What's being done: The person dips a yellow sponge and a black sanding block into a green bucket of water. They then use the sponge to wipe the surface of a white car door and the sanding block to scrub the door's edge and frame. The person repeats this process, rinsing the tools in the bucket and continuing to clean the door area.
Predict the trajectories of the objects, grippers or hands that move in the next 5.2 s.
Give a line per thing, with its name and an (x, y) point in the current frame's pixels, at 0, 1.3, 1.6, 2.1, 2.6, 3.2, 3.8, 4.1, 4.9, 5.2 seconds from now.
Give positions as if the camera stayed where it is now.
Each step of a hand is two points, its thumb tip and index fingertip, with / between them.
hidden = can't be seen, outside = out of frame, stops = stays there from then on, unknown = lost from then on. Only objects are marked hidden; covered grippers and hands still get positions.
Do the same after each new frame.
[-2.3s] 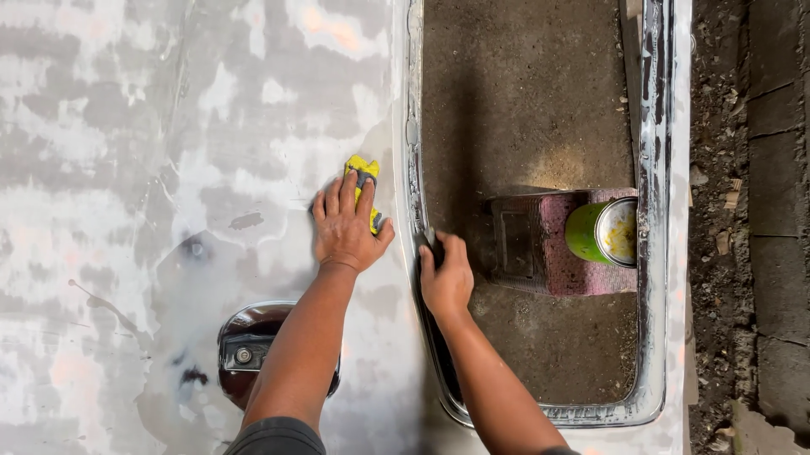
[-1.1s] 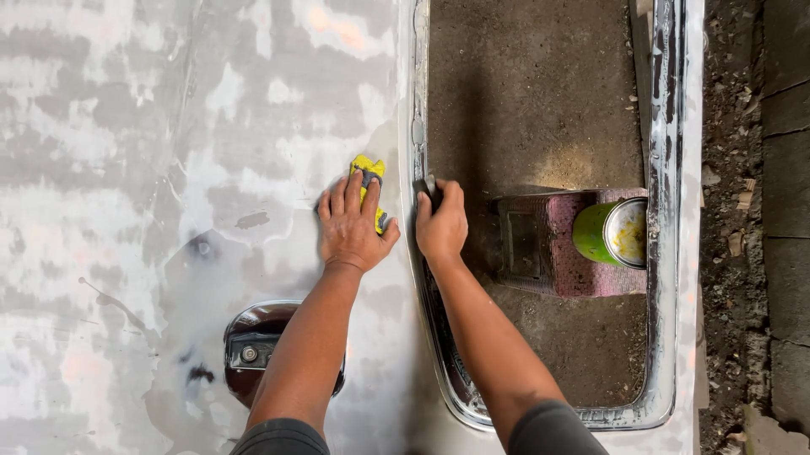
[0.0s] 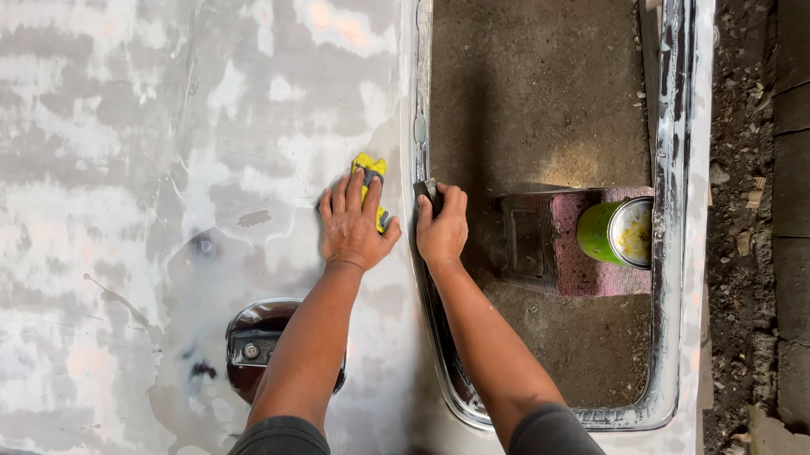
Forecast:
yellow and gray sponge cloth: (371, 183) (371, 185) (372, 185) (372, 184) (372, 181) (396, 248) stops
black sanding block: (429, 196) (440, 246) (433, 188) (437, 215) (445, 276) (453, 283) (445, 259) (448, 275) (449, 277) (444, 252)
left hand: (395, 221)/(373, 179) (395, 221)/(375, 180) (396, 222)/(376, 181) (396, 223)/(376, 181) (398, 221)/(375, 177) (419, 285)/(401, 242) stops
right hand: (424, 197)/(441, 188) (431, 249)/(447, 234) (428, 190)/(443, 179) (430, 217)/(446, 206) (442, 281)/(455, 269) (446, 283)/(461, 271) (441, 264)/(455, 251) (441, 281)/(454, 267) (446, 279)/(462, 266) (440, 257)/(453, 244)

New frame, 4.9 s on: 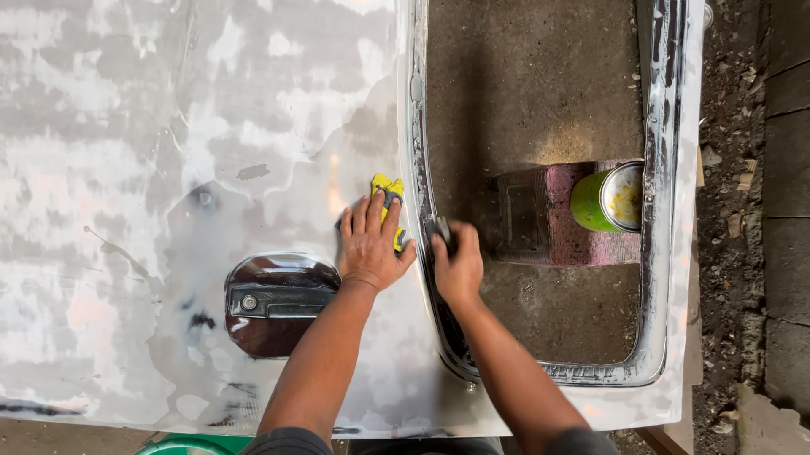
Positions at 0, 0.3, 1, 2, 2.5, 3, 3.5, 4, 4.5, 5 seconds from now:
yellow and gray sponge cloth: (389, 203) (389, 204) (390, 205) (390, 205) (389, 203) (408, 128) (442, 250) (440, 313) outside outside
black sanding block: (439, 235) (435, 211) (447, 250) (432, 191) (430, 165) (455, 272) (477, 269) (456, 297) outside outside
left hand: (412, 243)/(394, 200) (412, 244)/(394, 201) (414, 244)/(396, 201) (412, 246)/(395, 201) (411, 242)/(395, 199) (425, 162)/(426, 132) (449, 286)/(456, 258) (429, 303)/(432, 284) outside/(235, 447) outside
right hand: (436, 238)/(452, 224) (430, 215)/(443, 203) (440, 249)/(454, 236) (425, 195)/(440, 183) (424, 168)/(440, 158) (449, 273)/(463, 263) (480, 258)/(485, 258) (454, 281)/(452, 278) outside/(252, 447) outside

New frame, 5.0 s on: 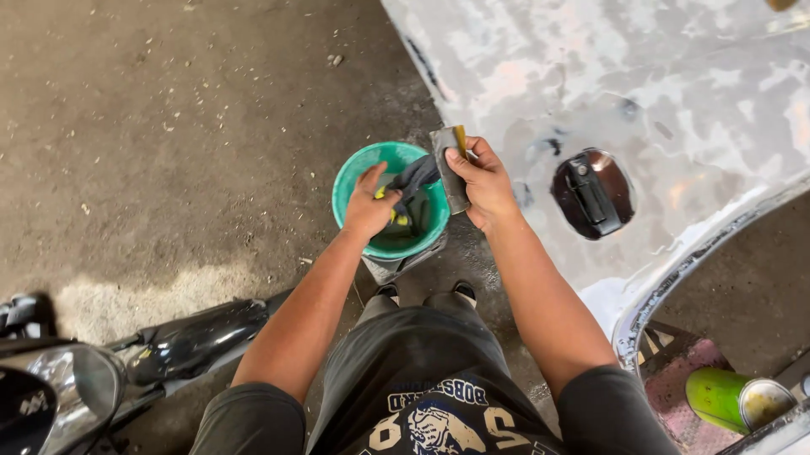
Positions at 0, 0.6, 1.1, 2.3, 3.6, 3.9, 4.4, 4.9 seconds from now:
yellow and gray sponge cloth: (408, 190) (386, 137) (359, 94) (376, 101) (356, 85) stops
black sanding block: (452, 168) (404, 116) (404, 120) (407, 93) (400, 110) (381, 118) (376, 127) (395, 152)
left hand: (392, 189)/(378, 163) (393, 155)/(390, 145) (357, 117)/(365, 121) (362, 115)/(372, 119) (371, 116)/(375, 111) (379, 123)/(380, 127) (376, 129)/(375, 135) (371, 168)/(358, 159)
right hand: (454, 149)/(458, 145) (395, 104)/(396, 96) (398, 109)/(400, 103) (399, 79)/(401, 73) (403, 97)/(399, 92) (388, 100)/(380, 98) (387, 121)/(381, 118) (401, 144)/(398, 142)

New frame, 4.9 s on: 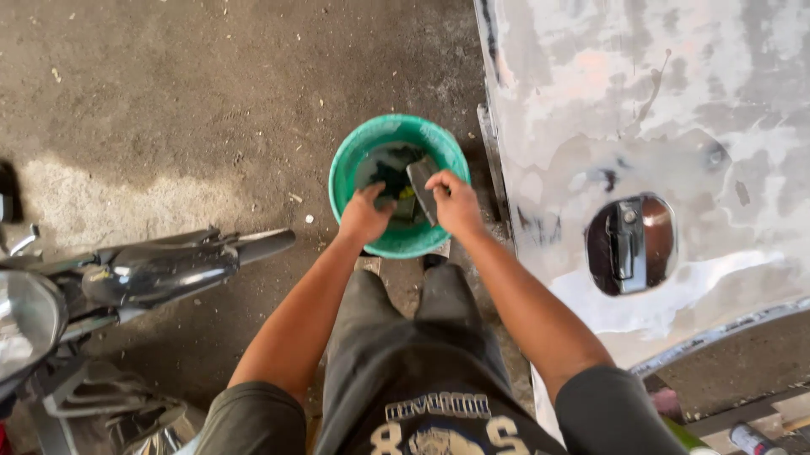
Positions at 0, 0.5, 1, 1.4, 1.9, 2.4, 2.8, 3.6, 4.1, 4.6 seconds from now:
yellow and gray sponge cloth: (394, 177) (379, 150) (391, 139) (394, 137) (406, 160) (657, 255) outside outside outside outside
black sanding block: (427, 188) (405, 163) (411, 185) (428, 189) (458, 197) (506, 210) (658, 395) (626, 410) (701, 402) (726, 393)
left hand: (395, 197)/(382, 179) (388, 188)/(378, 163) (396, 190)/(396, 187) (392, 178)/(381, 173) (397, 197)/(390, 190) (508, 205)/(497, 199) (738, 376)/(739, 355) (674, 388)/(714, 365) (706, 384)/(740, 376) (758, 377)/(785, 372)
right hand: (436, 181)/(433, 178) (411, 177)/(408, 168) (422, 176)/(417, 176) (412, 192)/(408, 186) (418, 204)/(417, 208) (498, 227)/(502, 222) (655, 400)/(668, 402) (618, 421)/(624, 417) (688, 406)/(697, 407) (714, 400)/(726, 400)

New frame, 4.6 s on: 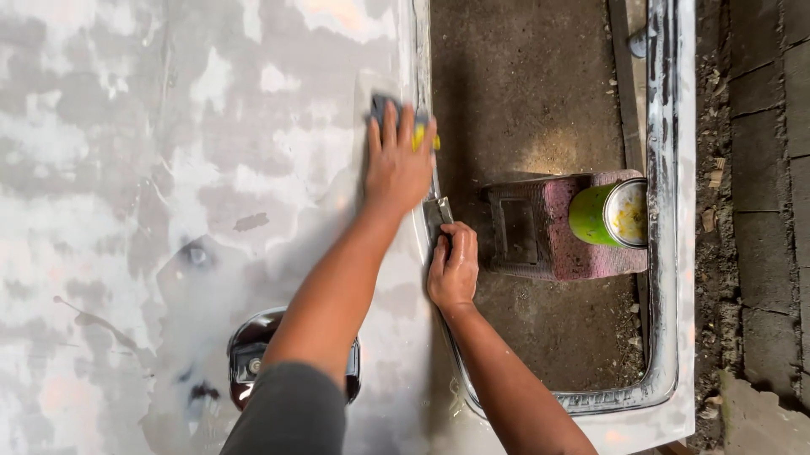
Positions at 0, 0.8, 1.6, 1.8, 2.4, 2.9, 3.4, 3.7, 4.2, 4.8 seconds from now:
yellow and gray sponge cloth: (405, 123) (377, 231) (349, 182) stops
black sanding block: (438, 221) (431, 221) (416, 152) (423, 194) (426, 211) (424, 198) (424, 213) (415, 172) (434, 189) (419, 172)
left hand: (432, 159)/(431, 119) (397, 245)/(392, 224) (376, 198)/(358, 160) stops
right hand: (443, 240)/(445, 227) (434, 238)/(437, 226) (412, 166)/(419, 157) (418, 204)/(425, 195) (422, 221)/(429, 213) (420, 209)/(427, 200) (422, 235)/(429, 226) (414, 186)/(420, 177) (430, 202)/(440, 198) (416, 183)/(423, 170)

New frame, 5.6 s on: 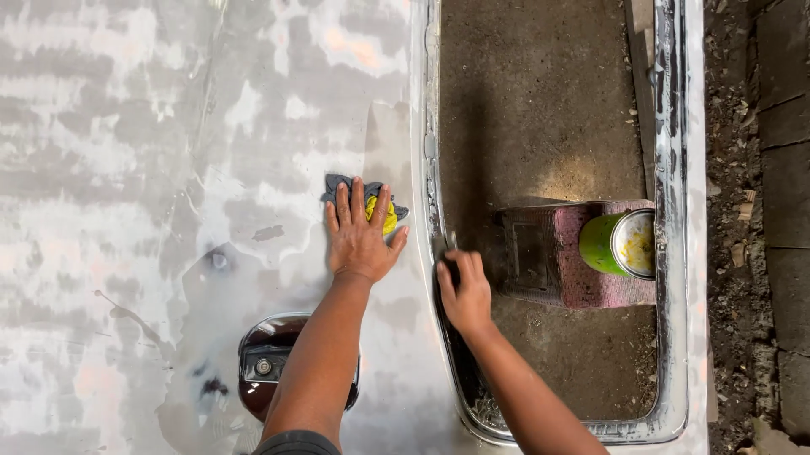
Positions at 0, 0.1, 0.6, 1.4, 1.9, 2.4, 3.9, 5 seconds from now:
black sanding block: (445, 254) (446, 251) (454, 265) (437, 203) (439, 205) (444, 216) (457, 273) (455, 264)
right hand: (441, 266)/(449, 254) (442, 261)/(449, 251) (447, 271)/(456, 262) (433, 219)/(440, 209) (437, 216)/(444, 209) (440, 227)/(448, 218) (454, 283)/(461, 277) (449, 270)/(457, 264)

